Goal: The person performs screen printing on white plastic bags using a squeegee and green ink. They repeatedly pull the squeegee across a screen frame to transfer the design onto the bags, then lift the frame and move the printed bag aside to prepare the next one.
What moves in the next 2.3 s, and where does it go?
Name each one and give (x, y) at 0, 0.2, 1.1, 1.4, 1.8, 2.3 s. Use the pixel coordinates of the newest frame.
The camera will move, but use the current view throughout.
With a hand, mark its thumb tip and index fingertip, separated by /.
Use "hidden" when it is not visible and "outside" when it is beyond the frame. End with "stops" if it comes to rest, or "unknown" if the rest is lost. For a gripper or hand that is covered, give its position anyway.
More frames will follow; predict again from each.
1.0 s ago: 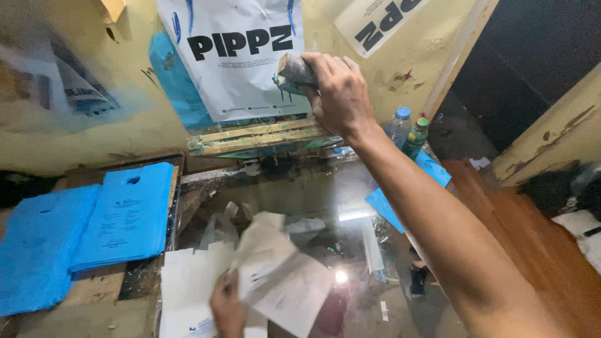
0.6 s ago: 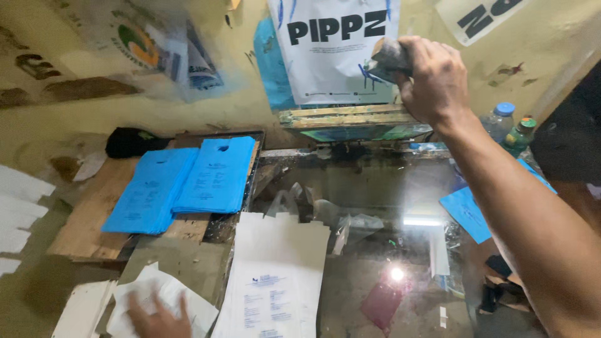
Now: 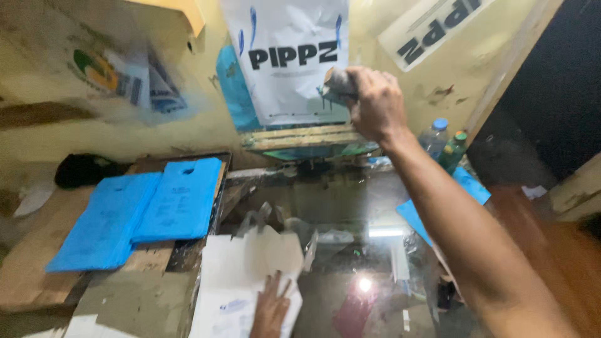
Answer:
white printed plastic bag: (263, 282) (353, 265) (373, 259) (372, 260) (368, 258) (366, 256)
left hand: (292, 304)/(294, 282) (375, 301)/(371, 273) (347, 293)/(346, 262) stops

